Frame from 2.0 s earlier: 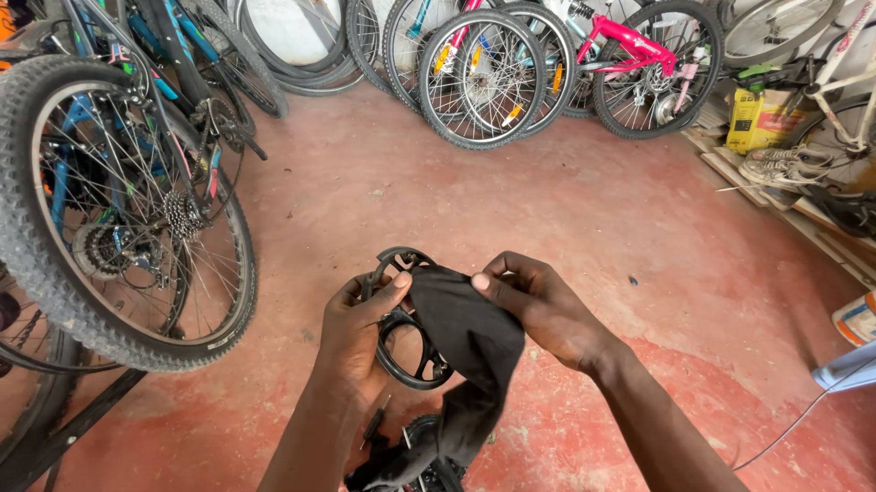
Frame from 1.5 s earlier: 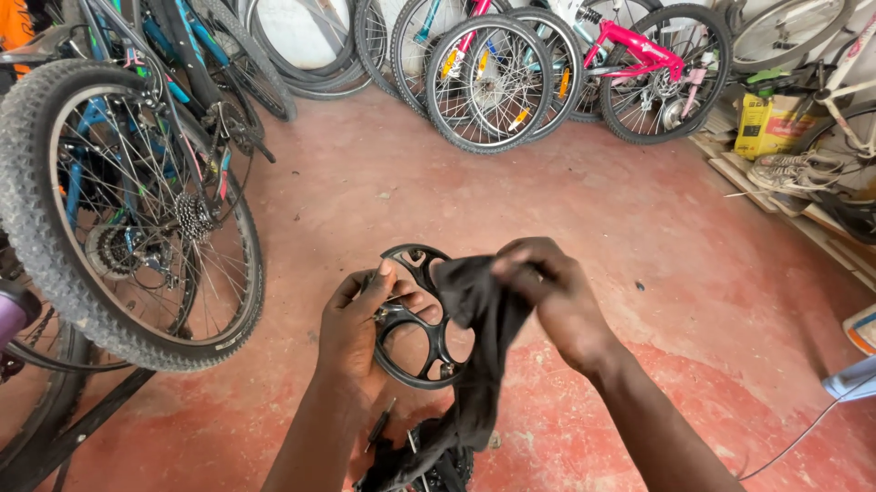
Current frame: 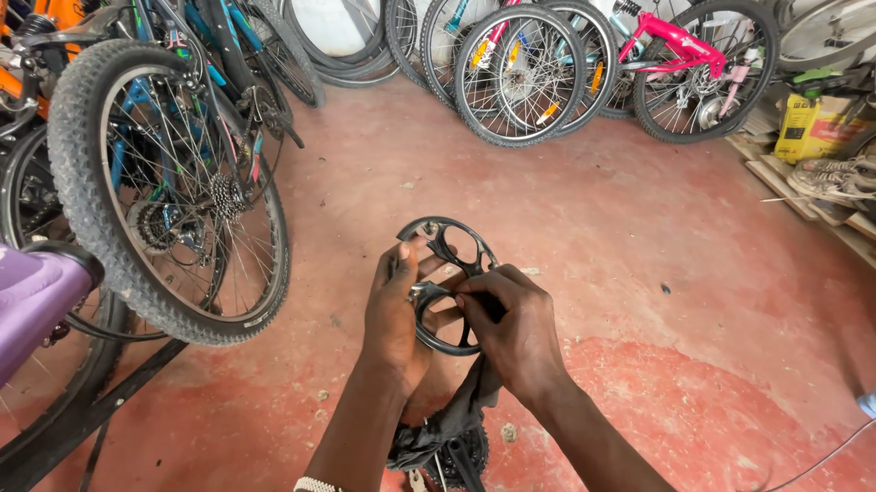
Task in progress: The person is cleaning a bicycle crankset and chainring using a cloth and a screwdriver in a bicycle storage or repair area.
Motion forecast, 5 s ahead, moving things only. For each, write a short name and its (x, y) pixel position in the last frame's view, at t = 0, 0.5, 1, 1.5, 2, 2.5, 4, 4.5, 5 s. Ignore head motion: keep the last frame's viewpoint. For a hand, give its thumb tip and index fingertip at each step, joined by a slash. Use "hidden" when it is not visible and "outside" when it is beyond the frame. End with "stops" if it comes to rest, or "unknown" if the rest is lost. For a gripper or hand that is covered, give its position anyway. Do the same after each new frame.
black round chainring guard: (446, 280) (439, 286) (457, 282) (460, 281) (451, 279) (439, 283) (447, 266) (469, 251) (484, 240)
black cloth: (458, 407) (460, 419) (449, 429) (460, 428) (455, 438) (443, 430) (479, 396) (481, 391) (471, 383)
left hand: (403, 247)/(421, 247) (386, 249)/(412, 246) (412, 255)/(438, 259) (417, 259)/(450, 270) (406, 263)/(445, 275) (372, 252)/(408, 254) (418, 260)/(412, 236) (456, 267)/(462, 247) (451, 246)/(482, 240)
right hand: (456, 303)/(456, 294) (463, 307)/(458, 304) (434, 323)/(428, 322) (441, 329)/(465, 297) (447, 331)/(454, 302) (449, 346)/(444, 326) (490, 312)/(487, 282) (473, 304)/(475, 297) (462, 307)/(467, 298)

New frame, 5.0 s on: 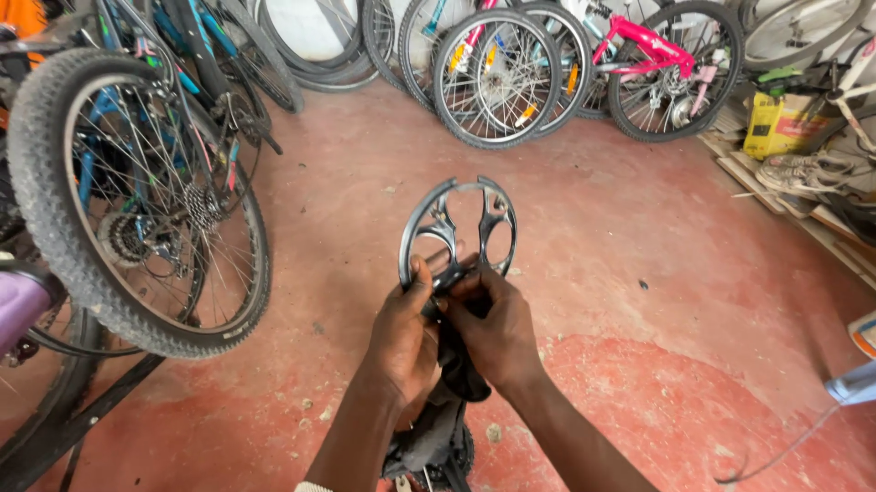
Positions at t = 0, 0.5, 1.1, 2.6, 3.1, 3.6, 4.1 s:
black round chainring guard: (458, 239) (440, 242) (416, 265) (422, 290) (447, 291) (439, 284) (425, 275)
black cloth: (452, 383) (444, 369) (419, 414) (459, 387) (482, 390) (461, 413) (450, 427)
left hand: (426, 247)/(458, 239) (409, 249)/(435, 246) (361, 255)/(408, 250) (384, 264)/(426, 266) (382, 247)/(439, 266) (405, 253)/(444, 237) (393, 250)/(426, 233)
right hand: (441, 307)/(447, 298) (454, 289)/(463, 284) (422, 327)/(415, 303) (461, 296)/(449, 288) (510, 283)/(503, 276) (469, 314)/(474, 313) (454, 344)/(438, 325)

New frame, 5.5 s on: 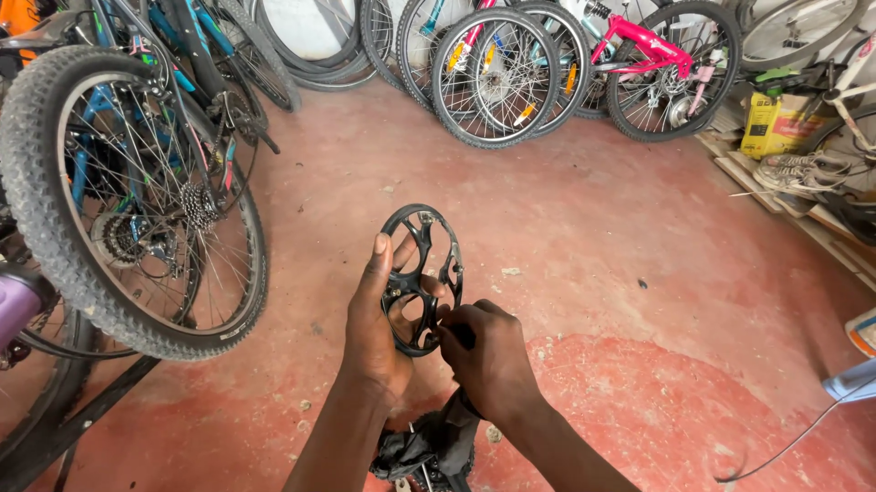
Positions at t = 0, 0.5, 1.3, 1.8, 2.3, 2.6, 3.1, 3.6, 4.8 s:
black round chainring guard: (420, 279) (434, 280) (444, 287) (430, 276) (429, 282) (425, 286) (450, 288) (466, 301) (425, 274)
black cloth: (449, 428) (459, 413) (455, 417) (451, 406) (450, 404) (467, 402) (493, 368) (490, 381) (489, 398)
left hand: (376, 246)/(418, 235) (396, 246)/(430, 240) (424, 254)/(448, 244) (393, 243)/(424, 234) (379, 242)/(422, 240) (366, 244)/(418, 244) (400, 249)/(448, 250) (452, 269)/(487, 269) (374, 236)/(423, 234)
right hand: (443, 336)/(439, 325) (444, 334)/(454, 317) (442, 337)/(460, 317) (443, 314)/(473, 296) (436, 332)/(449, 303) (475, 319)/(480, 311) (510, 278)/(513, 273) (503, 289)/(515, 284) (483, 329)/(478, 326)

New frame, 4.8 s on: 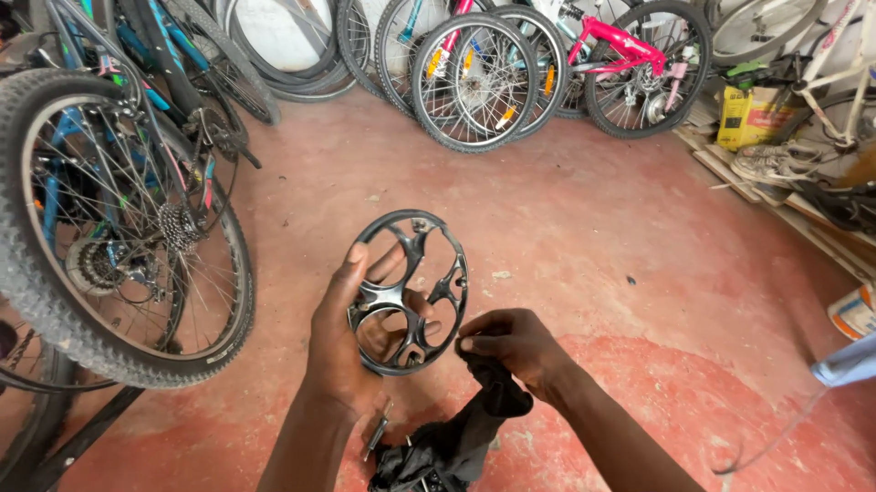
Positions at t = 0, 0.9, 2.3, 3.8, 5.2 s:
black round chainring guard: (408, 292) (434, 313) (453, 311) (444, 311) (446, 321)
left hand: (353, 257)/(405, 252) (403, 269)/(441, 271) (435, 327)/(457, 275) (428, 327)/(449, 275) (434, 336)/(450, 284)
right hand: (470, 343)/(466, 340) (479, 319)/(478, 332) (497, 294)/(526, 286) (493, 301)/(504, 266) (488, 307)/(502, 287)

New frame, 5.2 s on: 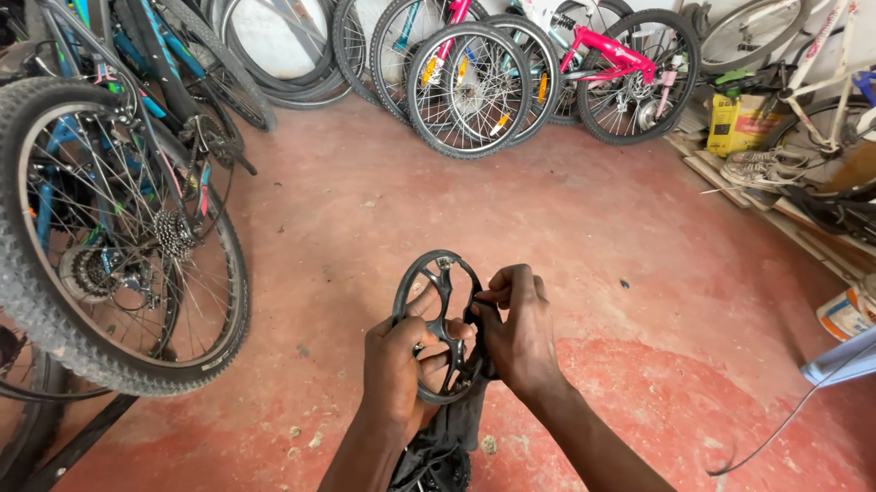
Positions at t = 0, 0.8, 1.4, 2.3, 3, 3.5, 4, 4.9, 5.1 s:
black round chainring guard: (438, 325) (457, 350) (436, 318) (419, 257) (408, 269) (408, 282) (376, 272) (389, 277) (409, 265)
black cloth: (463, 407) (521, 362) (474, 389) (455, 372) (453, 388) (450, 415) (456, 389) (473, 389) (468, 388)
left hand: (427, 340)/(442, 288) (424, 349)/(445, 303) (360, 288)/(432, 282) (412, 316)/(420, 289) (431, 333)/(436, 302) (432, 336)/(449, 319) (395, 309)/(411, 298) (385, 296)/(418, 298) (407, 298)/(433, 293)
right hand: (481, 310)/(495, 289) (554, 279)/(572, 276) (492, 287)/(489, 274) (464, 296)/(467, 276) (445, 323)/(459, 293) (446, 319)/(449, 319) (468, 287)/(459, 284) (479, 293)/(484, 266) (469, 298)/(470, 291)

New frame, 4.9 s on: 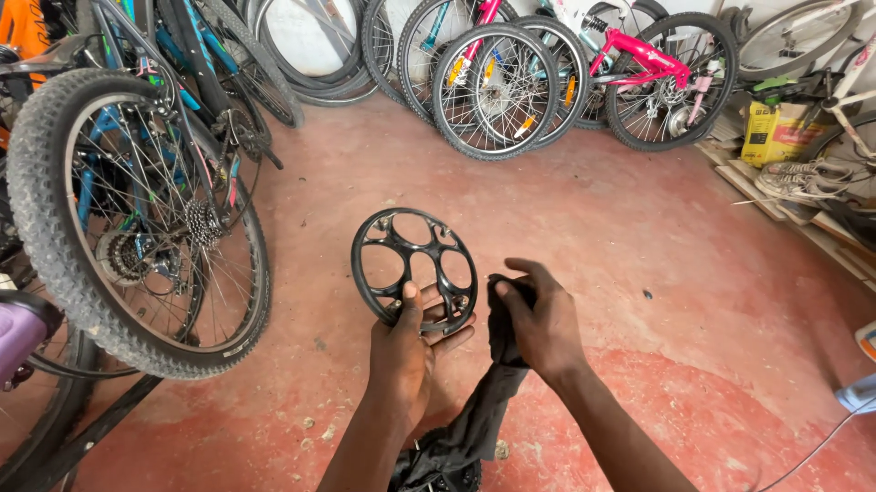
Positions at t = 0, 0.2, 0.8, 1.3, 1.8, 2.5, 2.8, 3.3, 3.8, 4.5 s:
black round chainring guard: (413, 271) (433, 260) (435, 253) (428, 250) (431, 265) (444, 270) (455, 288) (466, 304) (465, 299) (478, 277)
black cloth: (493, 385) (488, 384) (469, 386) (462, 378) (479, 367) (480, 361) (478, 372) (505, 386) (507, 379) (450, 351)
left hand: (409, 289)/(441, 292) (431, 291)/(456, 288) (433, 295)/(458, 279) (435, 291)/(454, 270) (428, 293)/(463, 283) (431, 296)/(466, 288) (439, 302)/(475, 302) (458, 322)/(448, 275) (416, 292)/(438, 274) (441, 323)/(457, 318)
right hand: (502, 290)/(507, 264) (491, 294)/(493, 288) (480, 304)/(473, 298) (469, 309)/(463, 311) (517, 294)/(517, 297) (540, 262)/(525, 256) (519, 269)/(503, 289) (544, 270)/(531, 307) (532, 260)/(509, 279) (552, 254)/(524, 266)

